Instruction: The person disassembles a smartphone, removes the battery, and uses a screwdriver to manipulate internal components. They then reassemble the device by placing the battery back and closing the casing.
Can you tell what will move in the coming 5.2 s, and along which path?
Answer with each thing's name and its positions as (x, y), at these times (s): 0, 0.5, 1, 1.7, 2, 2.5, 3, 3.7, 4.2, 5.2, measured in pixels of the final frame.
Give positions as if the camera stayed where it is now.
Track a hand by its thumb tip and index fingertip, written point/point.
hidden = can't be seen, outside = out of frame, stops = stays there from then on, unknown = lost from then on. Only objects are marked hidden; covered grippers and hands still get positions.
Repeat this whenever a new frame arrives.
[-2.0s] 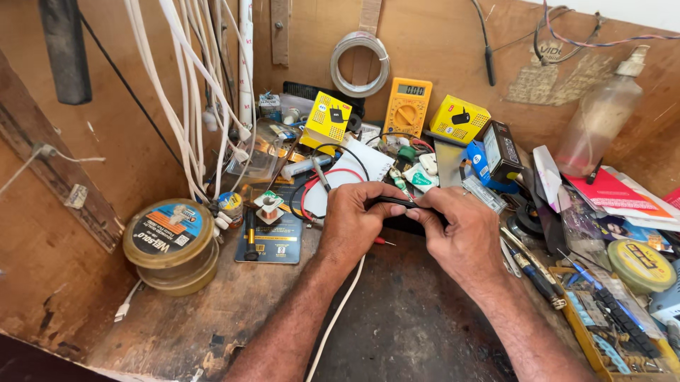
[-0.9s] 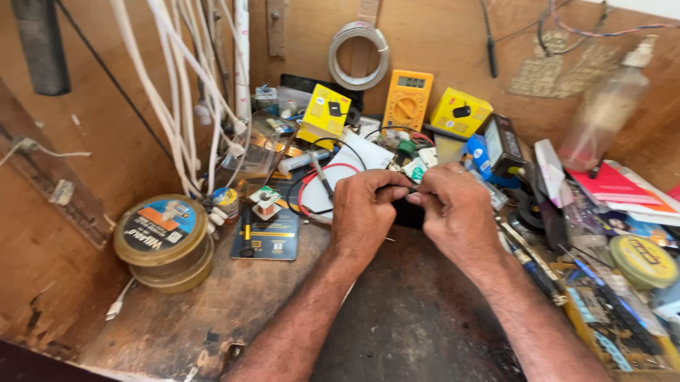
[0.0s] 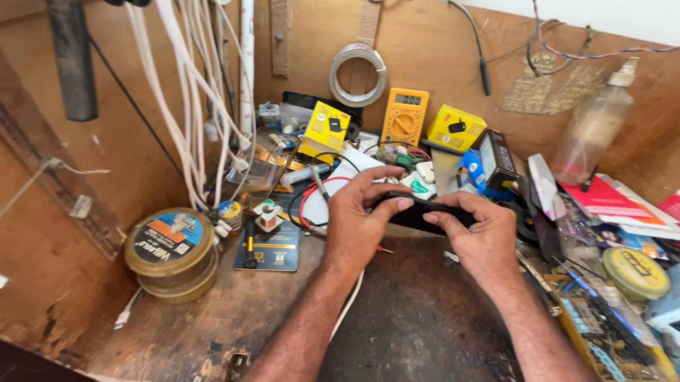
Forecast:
black smartphone: (419, 210) (418, 203) (430, 192) (415, 202) (393, 193) (398, 200) (400, 199) (383, 190) stops
left hand: (405, 204)/(399, 178) (407, 201)/(410, 186) (396, 197)/(394, 180) (416, 219)/(417, 198) (398, 202)/(398, 188) (400, 200)/(405, 201) (398, 200)/(405, 198) (389, 174)/(384, 169) (363, 169)/(377, 174) (385, 178)/(348, 164)
right hand: (432, 215)/(436, 204) (436, 211)/(437, 202) (457, 193)/(461, 181) (459, 190)/(439, 179) (440, 195)/(422, 210) (440, 197)/(428, 217) (453, 190)/(427, 215) (420, 211)/(429, 198) stops

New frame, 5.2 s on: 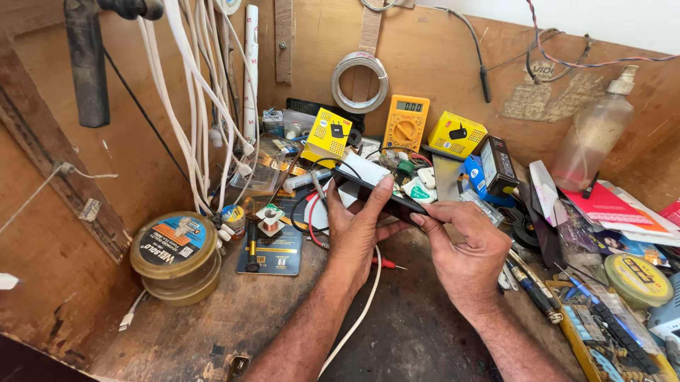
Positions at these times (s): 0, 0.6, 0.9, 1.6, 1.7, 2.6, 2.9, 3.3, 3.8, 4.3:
black smartphone: (380, 197) (386, 199) (404, 203) (424, 195) (427, 196) (385, 220) (385, 223) (385, 219) (441, 222) (429, 201)
left hand: (386, 184)/(350, 169) (407, 199)/(352, 163) (411, 197)/(367, 168) (416, 213)/(407, 201) (418, 209)/(414, 203) (351, 174)/(361, 180) (361, 181)/(365, 187) (364, 181)/(370, 183) (413, 185)/(412, 192) (407, 194)/(419, 198)
right hand: (421, 216)/(428, 209) (412, 223)/(413, 205) (413, 224)/(418, 211) (440, 207)/(435, 210) (444, 205)/(439, 206) (396, 232)/(395, 208) (391, 224)/(396, 207) (395, 223)/(390, 195) (456, 225)/(472, 207) (492, 257)/(497, 271)

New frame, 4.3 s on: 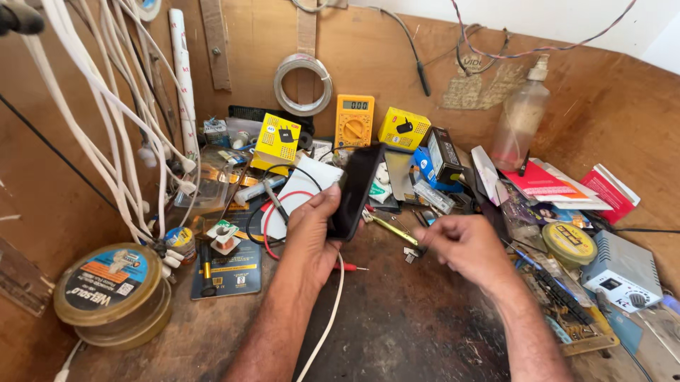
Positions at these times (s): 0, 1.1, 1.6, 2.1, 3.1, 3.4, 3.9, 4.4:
black smartphone: (356, 192) (341, 197) (352, 181) (344, 187) (337, 206) stops
larger silver SIM tray: (411, 251) (425, 215) (416, 218) (421, 211) (396, 215) (378, 221) (369, 225) (366, 225)
left hand: (334, 188)/(347, 190) (351, 199)/(337, 179) (355, 208)/(333, 153) (324, 181)/(317, 179) (312, 178)/(318, 170) (334, 180)/(324, 172) (343, 186)/(321, 168) (342, 185)/(320, 166)
right hand: (420, 236)/(427, 248) (423, 225)/(430, 227) (423, 222)/(422, 217) (428, 211)/(426, 204) (406, 217)/(402, 202) (389, 223)/(390, 208) (380, 228)/(382, 212) (376, 232)/(374, 216)

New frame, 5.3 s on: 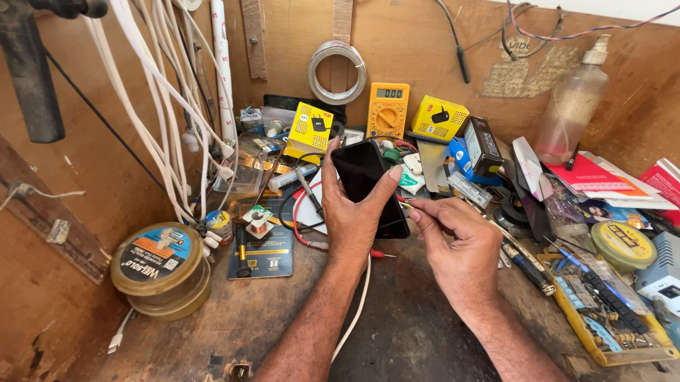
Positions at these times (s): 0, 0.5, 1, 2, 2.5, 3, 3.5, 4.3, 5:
black smartphone: (370, 190) (366, 184) (362, 185) (365, 183) (361, 185) (366, 186) (365, 187) (356, 184) (354, 186)
larger silver SIM tray: (407, 210) (402, 203) (406, 202) (452, 191) (414, 203) (403, 207) (395, 204) hidden hidden
left hand: (396, 174)/(343, 141) (389, 172)/(348, 151) (384, 173)/(350, 155) (388, 167)/(349, 149) (383, 171)/(342, 151) (390, 175)/(347, 150) (390, 175)/(346, 150) (374, 169)/(344, 151) (370, 169)/(345, 154)
right hand: (415, 213)/(412, 200) (415, 213)/(409, 201) (415, 209)/(411, 189) (466, 182)/(461, 188) (423, 205)/(421, 187) (414, 206)/(415, 198) (399, 211)/(403, 199) (392, 224)/(392, 205) (386, 231)/(388, 201)

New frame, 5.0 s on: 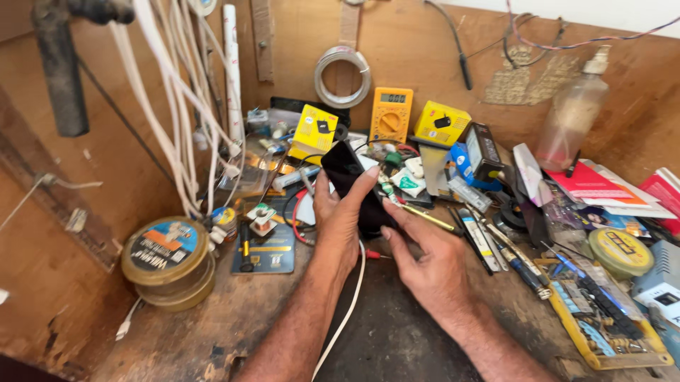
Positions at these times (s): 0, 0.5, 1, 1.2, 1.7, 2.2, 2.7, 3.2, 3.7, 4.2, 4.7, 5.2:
black smartphone: (356, 189) (358, 188) (359, 188) (358, 188) (364, 189) (364, 189) (365, 190) stops
small metal card tray: (441, 255) (441, 255) (441, 255) (441, 255) (441, 255) (441, 255) (441, 255) (441, 255) (429, 234) (418, 213) (413, 216) (408, 216)
left hand: (372, 173)/(348, 157) (366, 171)/(353, 154) (372, 172)/(357, 155) (372, 173)/(350, 157) (367, 169)/(361, 159) (364, 171)/(368, 164) (369, 175)/(365, 165) (378, 171)/(361, 168) (386, 173)/(369, 170) (387, 173)/(369, 166) (389, 176)/(367, 164) (389, 176)/(364, 164)
right hand: (387, 234)/(389, 205) (386, 234)/(391, 209) (383, 234)/(382, 198) (387, 231)/(386, 195) (389, 232)/(399, 204) (385, 239)/(396, 217) (386, 240)/(384, 204) (450, 209)/(447, 208) (434, 260)/(449, 256) (424, 219)/(424, 204) (420, 218)/(422, 207) (415, 222)/(415, 214)

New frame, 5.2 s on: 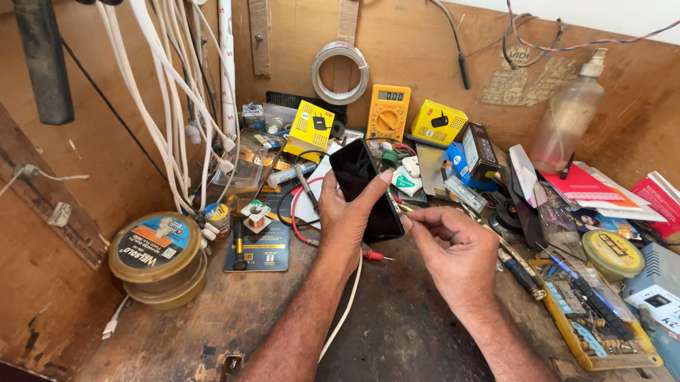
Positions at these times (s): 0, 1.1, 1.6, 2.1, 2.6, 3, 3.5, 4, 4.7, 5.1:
small metal card tray: (404, 216) (399, 220) (400, 217) (401, 214) (415, 207) (411, 212) (404, 214) (402, 216) hidden hidden
left hand: (386, 176)/(362, 163) (376, 173)/(356, 162) (372, 172)/(355, 162) (385, 176)/(353, 164) (379, 175)/(345, 160) (378, 173)/(351, 161) (379, 172)/(342, 158) (380, 174)/(348, 158) (364, 170)/(342, 163) (371, 171)/(348, 163)
right hand: (411, 222)/(411, 214) (401, 231)/(404, 213) (396, 234)/(401, 215) (404, 220)/(403, 218) (422, 210)/(423, 201) (418, 215)/(416, 205) (411, 218)/(411, 209) (410, 221)/(409, 211) (393, 230)/(397, 204) (390, 232)/(397, 212)

